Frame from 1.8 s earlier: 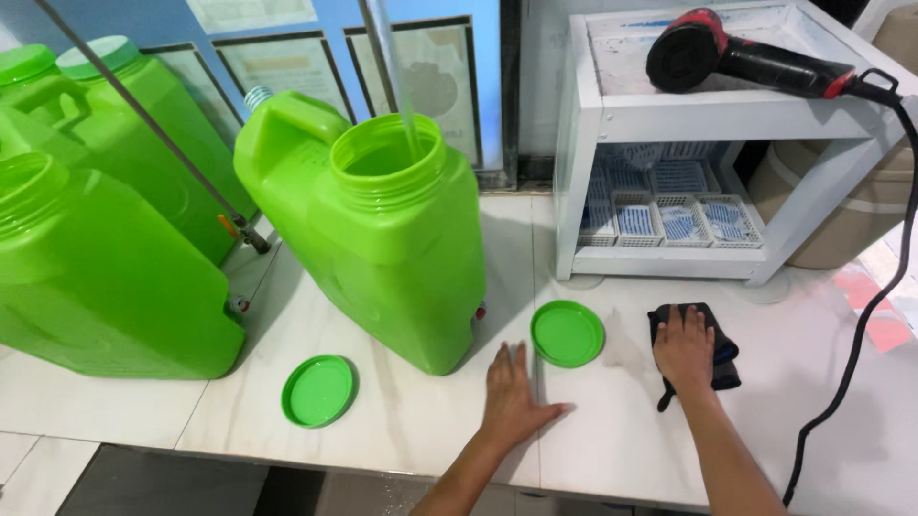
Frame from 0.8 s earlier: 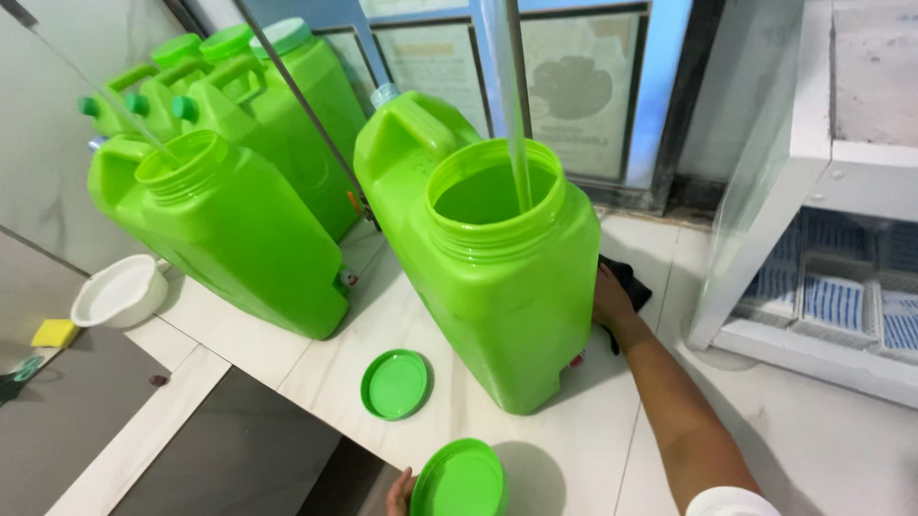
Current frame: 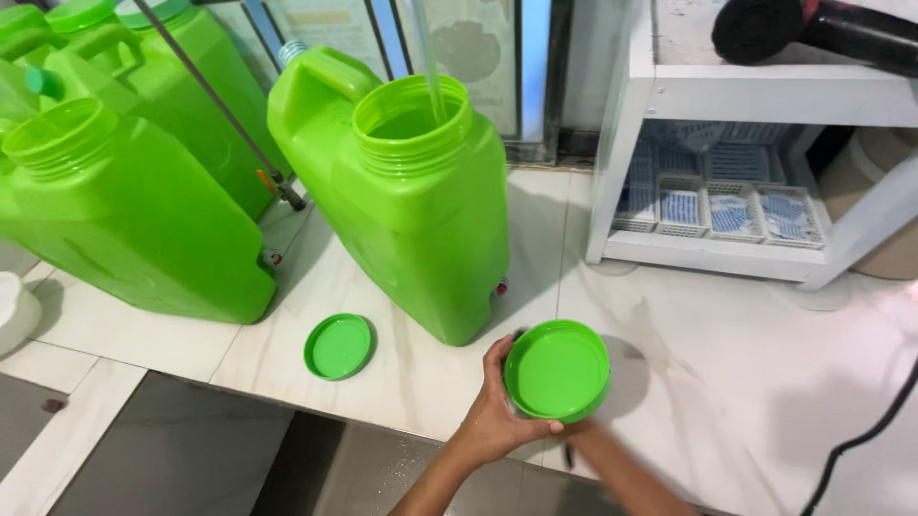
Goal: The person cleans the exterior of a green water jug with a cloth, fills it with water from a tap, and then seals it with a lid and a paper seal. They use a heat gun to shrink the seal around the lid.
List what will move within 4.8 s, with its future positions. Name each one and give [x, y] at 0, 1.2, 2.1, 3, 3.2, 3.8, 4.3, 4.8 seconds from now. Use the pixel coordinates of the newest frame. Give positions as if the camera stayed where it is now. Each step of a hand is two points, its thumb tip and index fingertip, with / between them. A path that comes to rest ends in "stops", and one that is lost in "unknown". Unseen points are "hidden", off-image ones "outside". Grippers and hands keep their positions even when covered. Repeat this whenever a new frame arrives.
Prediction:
blue and black cloth: [565, 441] [412, 390] [122, 328] outside outside outside outside outside
deep green screw lid: [556, 371] [514, 324] hidden hidden hidden hidden hidden hidden
left hand: [560, 428]/[504, 335] [372, 410]/[345, 373] outside outside outside outside outside outside
right hand: [541, 389]/[537, 371] [393, 426]/[369, 410] [84, 337]/[85, 320] outside outside outside outside outside

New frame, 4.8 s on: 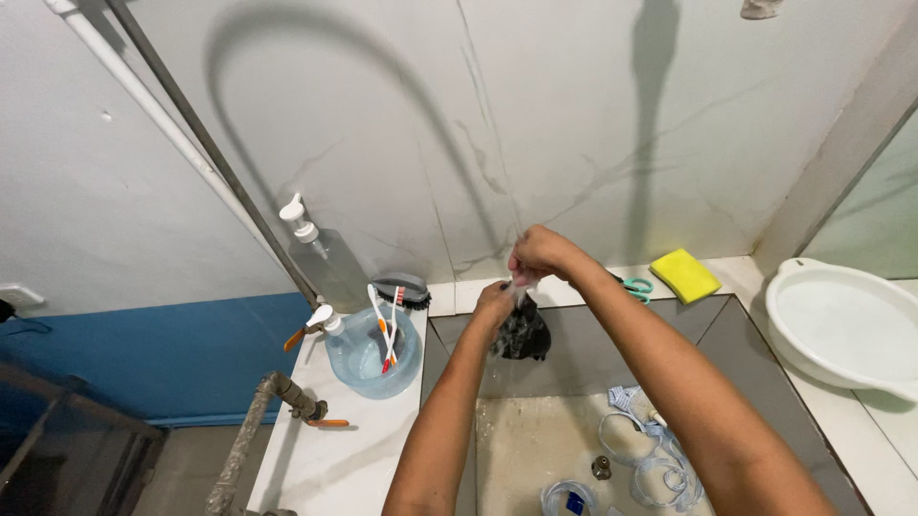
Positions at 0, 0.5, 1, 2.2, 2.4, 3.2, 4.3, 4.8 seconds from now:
blue and black cloth: [522, 331] [508, 349] [502, 329] [535, 382] [513, 385] outside hidden hidden
left hand: [519, 282]/[518, 294] [508, 275]/[502, 278] [470, 310]/[471, 320] [565, 386]/[551, 391] [534, 381]/[507, 363] unknown
right hand: [521, 255]/[514, 266] [514, 263]/[507, 257] [516, 328]/[510, 301] [546, 327]/[547, 327] [557, 332]/[555, 337] outside unknown

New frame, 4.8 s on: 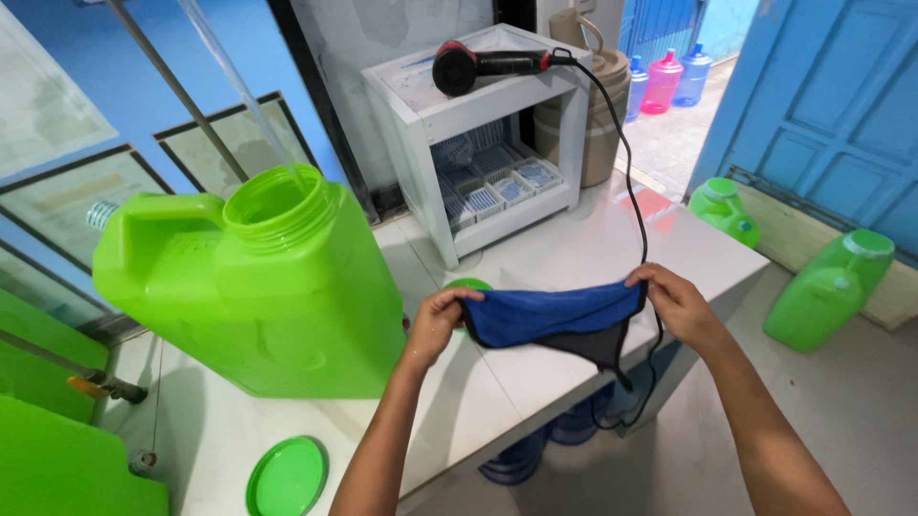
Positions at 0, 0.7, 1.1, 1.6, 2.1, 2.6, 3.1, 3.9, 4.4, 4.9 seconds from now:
blue and black cloth: [554, 320] [560, 257] [576, 262] [577, 283] [565, 270] [565, 270] [561, 288] [471, 290] [471, 290] [500, 288]
deep green screw lid: [466, 290] [466, 290] [466, 290] [466, 290] [466, 290] [466, 290] [466, 306] [387, 405] [329, 456] [293, 434]
large green water jug: [265, 294] [265, 294] [265, 294] [265, 294] [297, 284] [295, 285] [291, 268] stops
left hand: [462, 307]/[479, 298] [471, 303]/[487, 286] [527, 313]/[536, 293] [537, 310]/[525, 292] [364, 342]/[293, 353] [374, 322]/[306, 337] [495, 328]/[436, 301] [419, 432]/[330, 434] [301, 476]/[300, 444] [252, 456]/[285, 421]
right hand: [648, 285]/[632, 287] [605, 240]/[588, 245] [603, 258]/[594, 258] [527, 284]/[528, 263] [386, 224]/[365, 222] [374, 222]/[354, 222] [540, 276]/[557, 271] [392, 358]/[390, 363] [403, 364]/[395, 360] [484, 267]/[489, 258]

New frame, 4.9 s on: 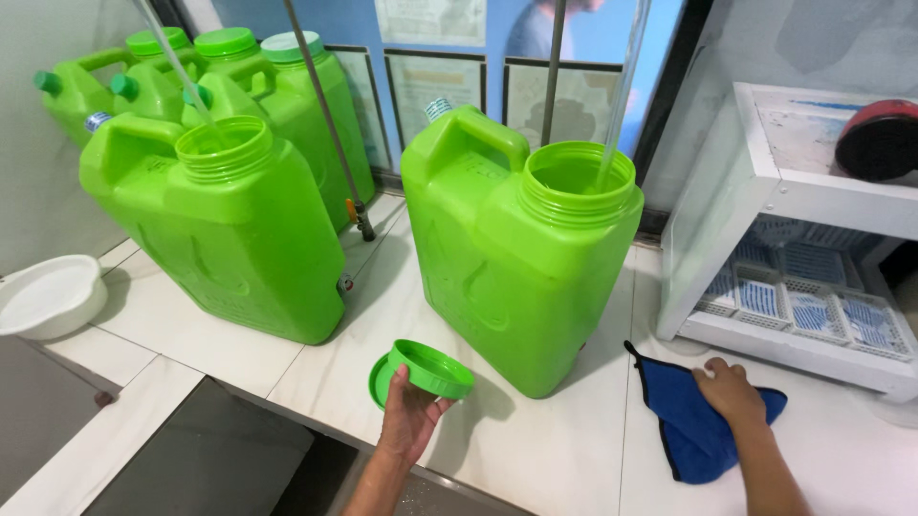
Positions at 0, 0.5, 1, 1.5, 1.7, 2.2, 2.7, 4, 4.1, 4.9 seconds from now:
blue and black cloth: [703, 416] [774, 450] [712, 437] [675, 412] stops
deep green screw lid: [432, 368] [424, 356] [417, 353] [364, 388] [323, 443] [359, 430] [398, 415] [440, 283] [459, 259] [466, 245]
left hand: [402, 366]/[436, 357] [398, 352]/[429, 341] [385, 353]/[416, 340] [319, 404]/[360, 373] [276, 467]/[314, 425] [313, 450]/[351, 413] [354, 430]/[389, 395] [417, 285]/[435, 258] [446, 271]/[445, 236] [462, 268]/[448, 214]
right hand: [694, 372]/[706, 366] [877, 443]/[890, 458] [633, 427]/[656, 391] [586, 249]/[572, 253] [550, 221]/[536, 221] [559, 212]/[545, 207] [577, 233]/[563, 226] [605, 235]/[586, 232] [589, 236]/[573, 233] [639, 251]/[597, 244]

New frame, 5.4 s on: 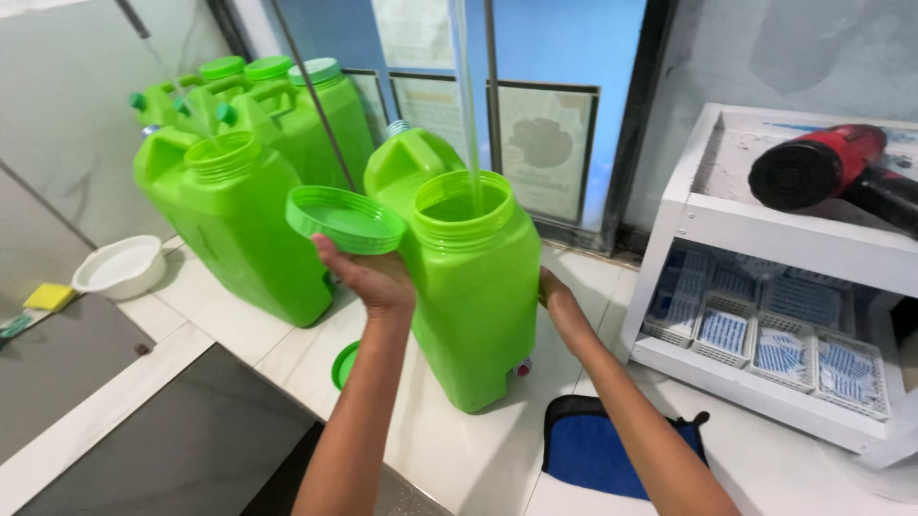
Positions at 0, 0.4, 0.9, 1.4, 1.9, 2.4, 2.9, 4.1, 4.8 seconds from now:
deep green screw lid: [346, 221] [354, 202] stops
blue-printed white seal: hidden hidden hidden hidden [727, 297] [681, 308] stops
left hand: [311, 244]/[334, 200] [327, 227]/[350, 185] [336, 233]/[357, 196] [330, 235]/[360, 195] [327, 238]/[358, 197] [330, 241]/[357, 202] [333, 235]/[361, 198] [326, 238]/[349, 198] [324, 233]/[343, 193]
right hand: [549, 278]/[535, 267] [637, 346]/[632, 345] [674, 304]/[681, 291] [691, 291]/[697, 286] [735, 324]/[736, 323] [584, 311]/[579, 316] [503, 266]/[498, 256] [506, 277]/[501, 260] [518, 277]/[520, 239]

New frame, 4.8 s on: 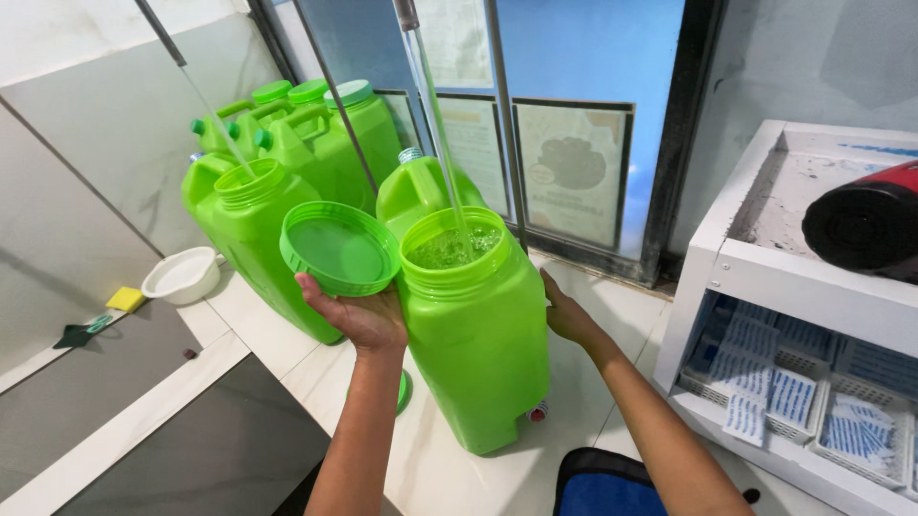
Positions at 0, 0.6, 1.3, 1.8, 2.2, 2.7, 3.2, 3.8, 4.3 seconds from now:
deep green screw lid: [340, 248] [341, 249] [339, 253] [353, 234] [387, 219] [388, 220] [461, 245] [453, 243] [447, 249]
left hand: [297, 280]/[328, 231] [298, 283]/[330, 235] [297, 285]/[333, 237] [329, 250]/[349, 213] [373, 220]/[373, 183] [375, 223]/[376, 188] [463, 274]/[460, 229] [433, 244]/[439, 223] [412, 228]/[383, 192]
right hand: [536, 308]/[541, 266] [501, 303]/[494, 269] [535, 316]/[535, 288] [514, 303]/[516, 276] [534, 315]/[542, 274] [561, 338]/[557, 308] [478, 208]/[454, 205] [468, 180]/[439, 202] [472, 195]/[472, 210]

